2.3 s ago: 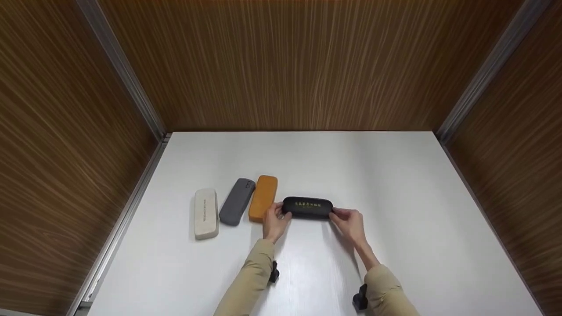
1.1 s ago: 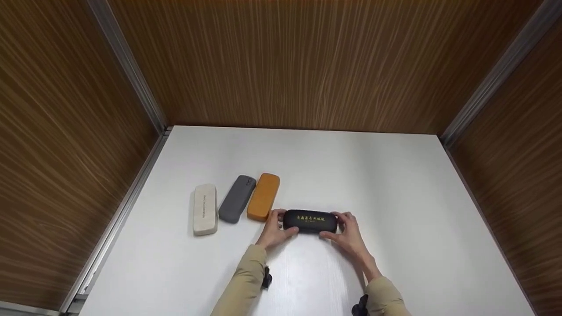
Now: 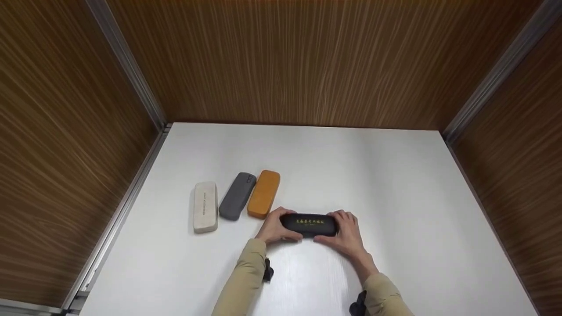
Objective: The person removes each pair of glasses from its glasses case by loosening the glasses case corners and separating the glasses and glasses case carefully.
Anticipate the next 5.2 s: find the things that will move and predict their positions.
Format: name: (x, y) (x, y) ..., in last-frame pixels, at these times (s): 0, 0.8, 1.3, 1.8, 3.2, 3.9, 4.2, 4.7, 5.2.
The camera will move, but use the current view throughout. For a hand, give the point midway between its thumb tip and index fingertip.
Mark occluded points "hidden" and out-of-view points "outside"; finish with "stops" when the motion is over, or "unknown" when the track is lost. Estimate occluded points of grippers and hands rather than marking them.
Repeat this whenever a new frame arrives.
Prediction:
left hand: (305, 223) (304, 224) (304, 222) (303, 220) (302, 210) stops
right hand: (325, 224) (325, 226) (324, 226) (325, 226) (327, 225) (338, 217) (336, 220) (316, 221) (315, 223)

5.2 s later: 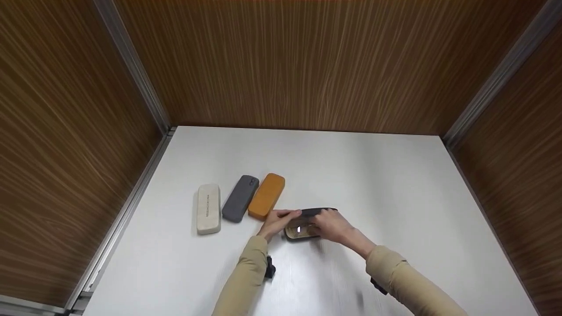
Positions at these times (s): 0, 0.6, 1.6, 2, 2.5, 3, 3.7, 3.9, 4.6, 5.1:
wire-frame glasses: (306, 228) (304, 228) (304, 229) (308, 227) (317, 227) (335, 227) (358, 213) (364, 209) (372, 203) (367, 210)
right hand: (318, 226) (316, 221) (315, 221) (320, 223) (327, 222) (341, 223) (363, 208) (369, 203) (378, 199) (377, 205)

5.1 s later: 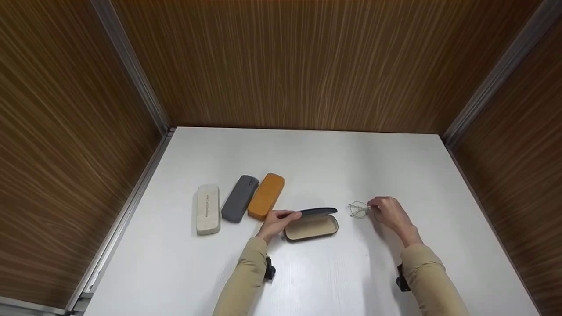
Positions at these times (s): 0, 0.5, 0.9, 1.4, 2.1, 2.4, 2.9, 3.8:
wire-frame glasses: (366, 209) (365, 208) (367, 208) (369, 201) (365, 191) stops
right hand: (376, 204) (373, 204) (380, 207) (382, 197) (381, 189) (379, 187) (370, 186) (332, 220)

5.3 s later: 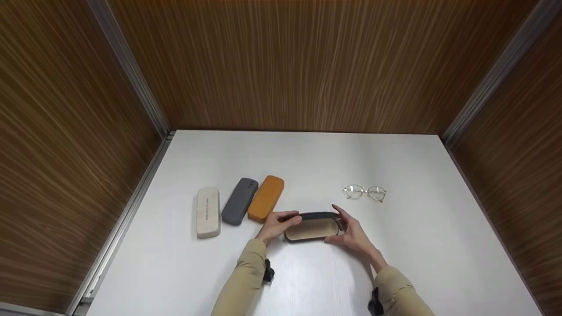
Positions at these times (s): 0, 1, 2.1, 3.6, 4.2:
black glasses case: (312, 226) hidden (315, 229) (312, 197) (314, 182)
right hand: (333, 220) (331, 220) (325, 214) (330, 197) (333, 184)

